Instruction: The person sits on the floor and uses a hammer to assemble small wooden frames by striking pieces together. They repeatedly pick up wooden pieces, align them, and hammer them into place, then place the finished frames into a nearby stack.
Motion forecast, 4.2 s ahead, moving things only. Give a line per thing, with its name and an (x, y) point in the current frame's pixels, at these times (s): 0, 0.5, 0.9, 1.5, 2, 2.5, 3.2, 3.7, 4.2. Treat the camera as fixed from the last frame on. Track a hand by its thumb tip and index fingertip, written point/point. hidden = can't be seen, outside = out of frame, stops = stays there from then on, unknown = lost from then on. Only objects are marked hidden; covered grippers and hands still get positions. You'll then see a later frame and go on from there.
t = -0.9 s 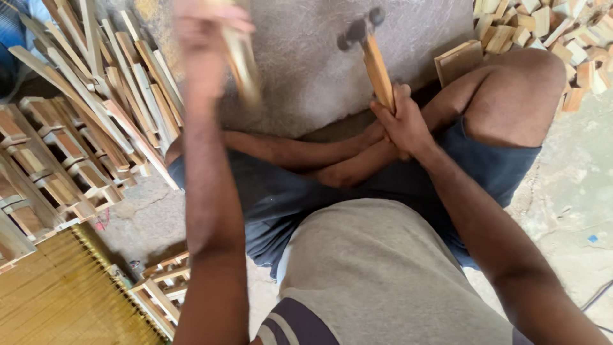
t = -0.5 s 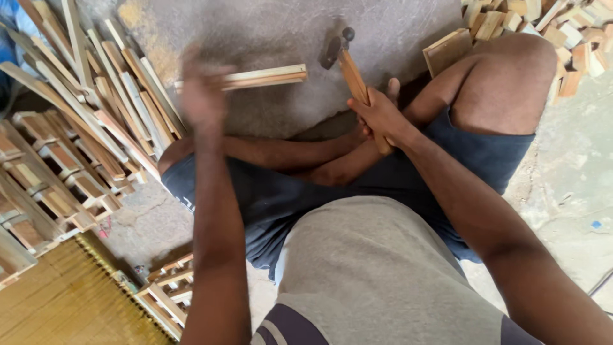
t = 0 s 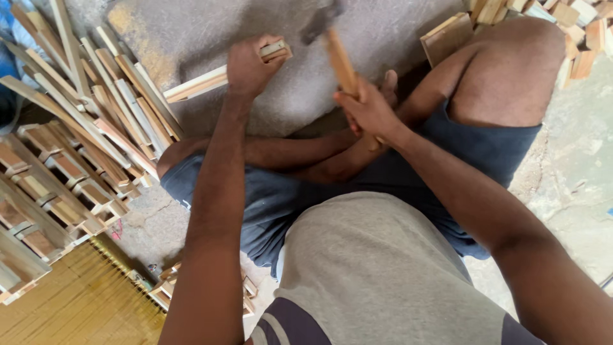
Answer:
wooden-handled hammer: (343, 69) (475, 77) (358, 63) (342, 90) stops
narrow rectangular wooden frame: (228, 75) (235, 69) (244, 55) (283, 61) (212, 234) (219, 261) (364, 53) outside outside
narrow rectangular wooden frame: hidden hidden hidden (171, 323) (171, 323) (171, 323) (318, 159) outside outside
left hand: (286, 58)/(278, 40) (289, 57)/(279, 30) (287, 53)/(279, 19) (193, 173)/(139, 120) (201, 302)/(172, 307) (203, 295)/(171, 300) (261, 228)/(266, 163) outside (181, 264)/(171, 267)
right hand: (335, 95)/(342, 93) (367, 90)/(377, 61) (359, 101)/(374, 92) (255, 188)/(243, 156) (279, 173)/(274, 152) (324, 136)/(315, 117) (367, 83)/(364, 58) (358, 92)/(356, 66) (348, 89)/(349, 68)

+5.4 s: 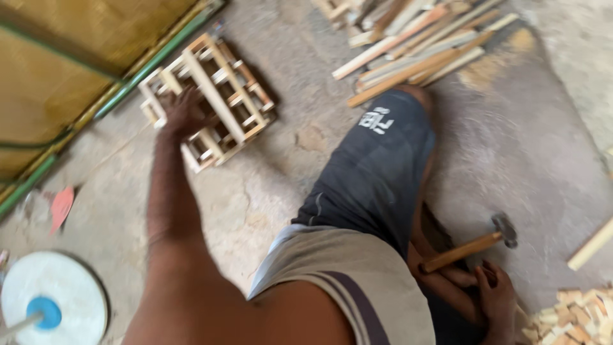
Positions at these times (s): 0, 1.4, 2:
crisscrossed stack of wooden frames: (209, 101) (506, 51) outside
left hand: (221, 120)/(201, 90) (493, 72)/(549, 31) outside
right hand: (476, 266)/(484, 258) (508, 277)/(512, 268) (500, 282)/(498, 275)

